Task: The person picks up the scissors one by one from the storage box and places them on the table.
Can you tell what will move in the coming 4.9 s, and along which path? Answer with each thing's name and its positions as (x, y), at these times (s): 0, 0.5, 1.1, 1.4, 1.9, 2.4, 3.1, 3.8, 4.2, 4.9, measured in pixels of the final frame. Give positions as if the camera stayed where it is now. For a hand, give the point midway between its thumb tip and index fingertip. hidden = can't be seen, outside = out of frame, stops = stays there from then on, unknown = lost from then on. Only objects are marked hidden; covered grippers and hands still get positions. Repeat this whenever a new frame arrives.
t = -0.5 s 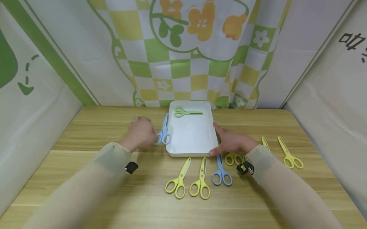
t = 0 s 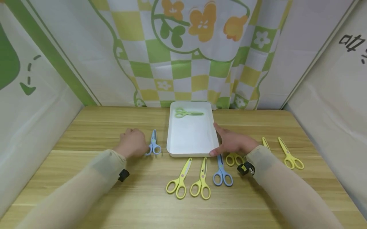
blue scissors: (153, 144) (160, 154) (163, 159) stops
green scissors: (188, 113) (188, 113) (188, 113) (188, 113) (188, 113) (188, 113) (193, 122) (191, 124) (191, 125) (188, 121)
left hand: (141, 148) (146, 159) (150, 163) (153, 150) (173, 122) (178, 123) (185, 130) (174, 120) (173, 118) (170, 120)

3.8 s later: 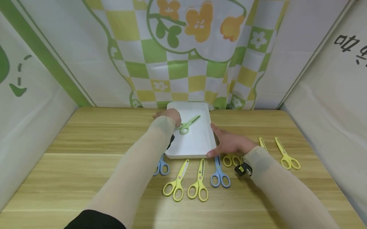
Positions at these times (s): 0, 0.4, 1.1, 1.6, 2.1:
green scissors: (188, 125) (188, 126) (185, 121) (159, 121) (139, 138)
left hand: (171, 121) (170, 119) (167, 121) (142, 126) (124, 140)

